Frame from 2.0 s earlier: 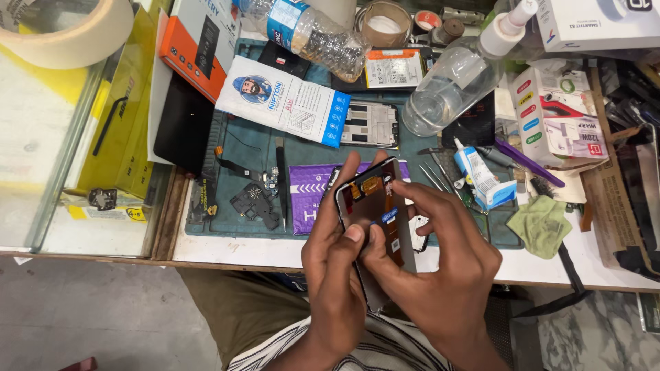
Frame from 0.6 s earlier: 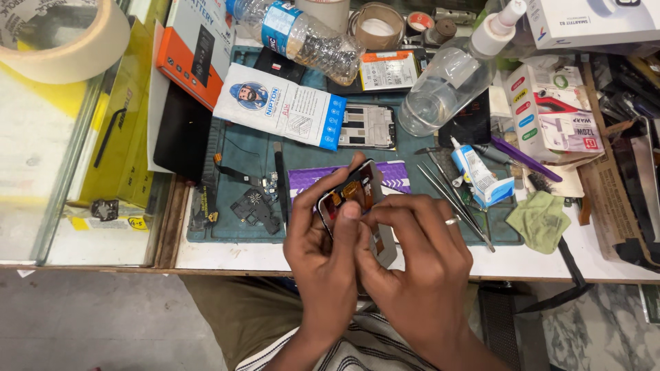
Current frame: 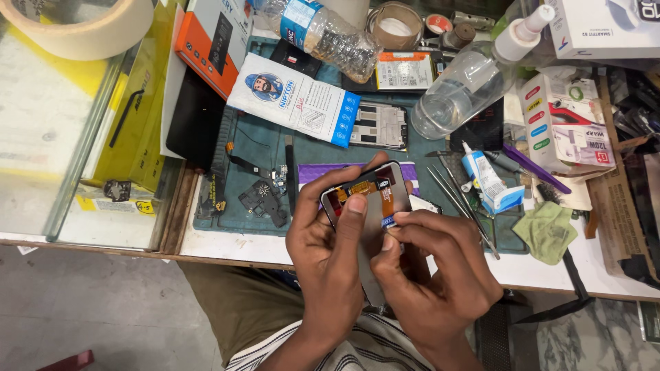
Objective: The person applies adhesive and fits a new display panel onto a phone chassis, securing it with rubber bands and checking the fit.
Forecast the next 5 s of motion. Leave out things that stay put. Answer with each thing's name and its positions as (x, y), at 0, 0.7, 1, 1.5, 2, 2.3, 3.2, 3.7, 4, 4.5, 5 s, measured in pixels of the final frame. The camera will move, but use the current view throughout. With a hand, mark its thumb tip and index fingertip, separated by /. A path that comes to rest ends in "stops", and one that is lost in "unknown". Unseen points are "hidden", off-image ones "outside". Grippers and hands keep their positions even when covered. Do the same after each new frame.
phone display panel with orange flex cable: (373, 235) (374, 234) (374, 235) (371, 231) (349, 223) (280, 243) (348, 256) (385, 248) (412, 247) (394, 263) (383, 283)
small blue sticker: (388, 221) (391, 220) (389, 220) (388, 220) (457, 231) (562, 205) (608, 207) (571, 241) (521, 258) stops
red adhesive liner strip: hidden hidden hidden hidden hidden hidden hidden hidden (401, 194) (381, 208) (381, 222)
left hand: (359, 200)/(358, 173) (355, 194)/(350, 168) (373, 205)/(354, 167) (380, 203)/(350, 164) (347, 189)/(313, 154) (274, 214)/(219, 192) (348, 233)/(317, 203) (390, 229)/(362, 196) (417, 222)/(399, 187) (386, 223)/(386, 196) (364, 223)/(381, 212)
right hand: (393, 235)/(405, 223) (397, 241)/(407, 229) (396, 239)/(407, 226) (399, 239)/(408, 227) (468, 248)/(476, 245) (497, 274)/(508, 271) (526, 333)/(534, 279) (505, 340)/(535, 293) (484, 339)/(516, 295) (426, 252)/(435, 212) (393, 218)/(401, 223)

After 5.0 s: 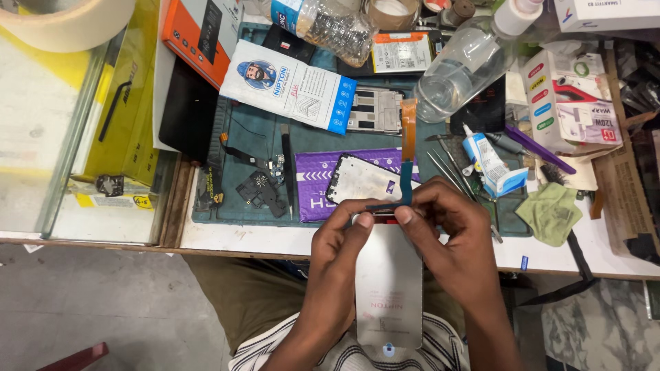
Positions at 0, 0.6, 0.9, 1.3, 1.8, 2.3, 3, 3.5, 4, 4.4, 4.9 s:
phone display panel with orange flex cable: (389, 280) (394, 284) (371, 292) (336, 258) (234, 243) (253, 245) (327, 187) (323, 190) (324, 184) (322, 183) (315, 183)
small dark blade: (433, 137) (433, 137) (433, 137) (433, 137) (433, 137) (435, 127) (399, 228) (377, 239) (377, 234) (374, 231) (371, 236)
red adhesive liner strip: (386, 216) (402, 209) (397, 217) (390, 228) (324, 256) (333, 268) (353, 293) (347, 292) (351, 286) (354, 280) (354, 277)
teal-blue film strip: (406, 183) (451, 164) (456, 213) (473, 248) (313, 305) (327, 320) (359, 347) (357, 340) (355, 319) (354, 314) (359, 311)
left hand: (369, 218)/(386, 206) (390, 275)/(396, 214) (329, 261)/(384, 230) (195, 288)/(323, 200) (264, 248)/(235, 217) (286, 255)/(265, 235) (348, 202)/(262, 127) (343, 198)/(254, 117) (344, 195)/(256, 115) (341, 191)/(255, 115) (338, 194)/(247, 121)
right hand: (399, 213)/(407, 218) (437, 200)/(439, 208) (421, 227)/(417, 200) (431, 238)/(455, 200) (442, 210)/(430, 187) (436, 131)/(440, 129) (415, 235)/(411, 209) (409, 247)/(392, 225) (407, 240)/(393, 220) (403, 239)/(389, 219) (396, 245)/(385, 225)

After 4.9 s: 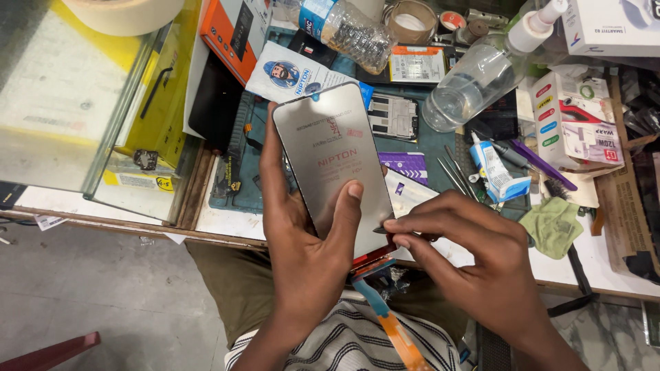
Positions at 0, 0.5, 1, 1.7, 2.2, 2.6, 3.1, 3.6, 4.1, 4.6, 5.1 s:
phone display panel with orange flex cable: (335, 177) (322, 159) (311, 161) (320, 154) (311, 147) (327, 158) (349, 186) (355, 187) (323, 168) (325, 161) (317, 164)
small dark blade: (383, 230) hidden hidden hidden (407, 245) (413, 252) (416, 252) (417, 249) (432, 265) (438, 278) (420, 283)
red adhesive liner strip: (377, 253) (380, 236) (473, 230) (483, 226) stops
teal-blue film strip: (371, 297) (388, 278) (382, 262) (377, 255) (383, 254) (379, 253) (372, 256) (362, 240) (352, 224) (352, 220) (340, 202)
left hand: (356, 188)/(276, 118) (345, 184)/(252, 126) (335, 179)/(253, 139) (349, 181)/(278, 140) (337, 167)/(276, 122) (362, 192)/(365, 172) (390, 258)/(364, 248) (374, 235)/(364, 238) (336, 198)/(334, 204) (337, 183)/(334, 191) (322, 174)/(317, 178)
right hand: (404, 240)/(395, 220) (411, 235)/(409, 227) (504, 230)/(509, 217) (457, 256)/(453, 253) (409, 279)/(404, 251) (413, 271)/(417, 258) (396, 266)/(419, 263) (396, 266)/(420, 258) (411, 279)/(431, 274) (418, 291)/(438, 286) (412, 295)/(429, 286)

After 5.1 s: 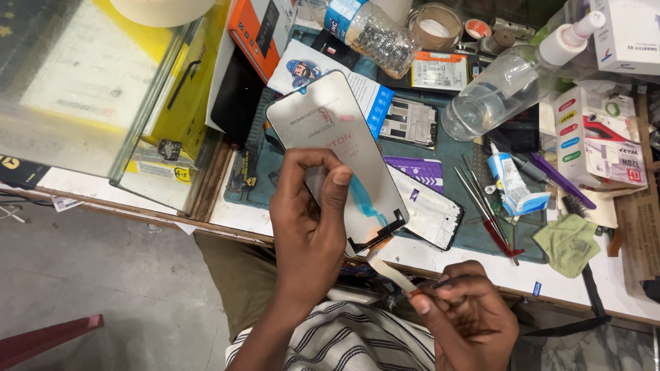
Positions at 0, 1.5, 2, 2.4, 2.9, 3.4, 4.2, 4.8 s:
phone display panel with orange flex cable: (338, 161) (352, 178) (366, 159) (385, 164) (384, 165) (392, 171) (401, 178) (389, 162)
left hand: (347, 171)/(341, 174) (337, 171)/(284, 115) (375, 197)/(324, 149) (390, 189)/(352, 140) (391, 189)/(362, 140) (399, 188)/(374, 137) (399, 195)/(376, 147) (393, 187)/(362, 136)
right hand: (422, 299)/(441, 291) (571, 317)/(566, 316) (534, 197)/(548, 169) (447, 236)/(473, 204) (418, 247)/(420, 234) (417, 246)/(420, 228) (422, 243)/(433, 191) (426, 238)/(427, 224)

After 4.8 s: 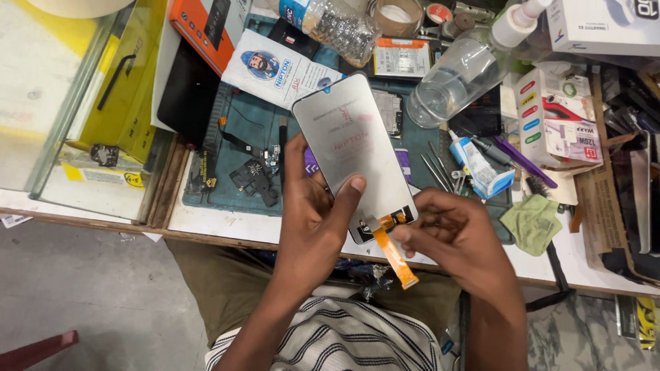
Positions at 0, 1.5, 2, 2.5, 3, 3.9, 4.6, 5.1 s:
phone display panel with orange flex cable: (356, 157) (411, 160) (438, 226) (436, 228) (437, 231) (520, 253) (551, 207) (449, 175)
silver phone chassis with black rim: (413, 201) (413, 201) (413, 201) (413, 201) (413, 201) (413, 201) (413, 201) (359, 196)
left hand: (359, 182)/(325, 131) (392, 233)/(396, 200) (411, 284)/(413, 249) (401, 280)/(407, 242) (401, 284)/(407, 244) (466, 302)/(481, 260) (328, 227)/(333, 96) (327, 220)/(342, 111)
right hand: (399, 231)/(399, 216) (432, 229)/(426, 218) (473, 177)/(480, 159) (471, 185)/(487, 163) (490, 170)/(492, 168) (576, 307)/(520, 241) (508, 255)/(549, 171) (428, 228)/(441, 141)

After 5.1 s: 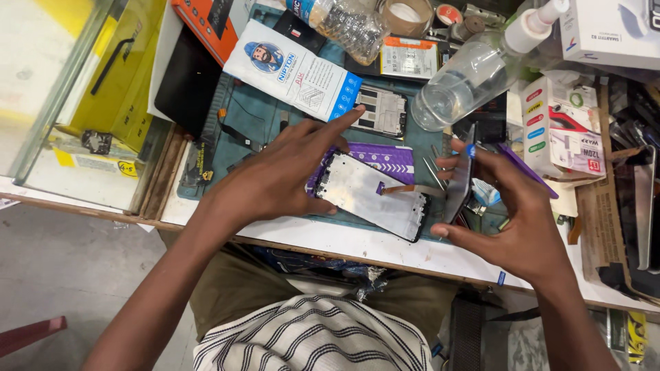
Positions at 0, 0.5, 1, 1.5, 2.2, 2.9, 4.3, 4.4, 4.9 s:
phone display panel with orange flex cable: (460, 180) (448, 183) (453, 174) (455, 170) (451, 173) (401, 203) (374, 203) stops
left hand: (330, 217)/(354, 106) (343, 232)/(351, 107) (351, 234)/(344, 110) (349, 238)/(343, 117) (348, 241)/(347, 120) (353, 245)/(335, 131) (344, 241)/(328, 142) stops
right hand: (433, 233)/(455, 145) (434, 234)/(449, 147) (437, 229)/(447, 140) (437, 223)/(449, 134) (433, 230)/(446, 138) (401, 252)/(393, 159) (384, 250)/(367, 167) (383, 251)/(366, 167) (381, 252)/(359, 180)

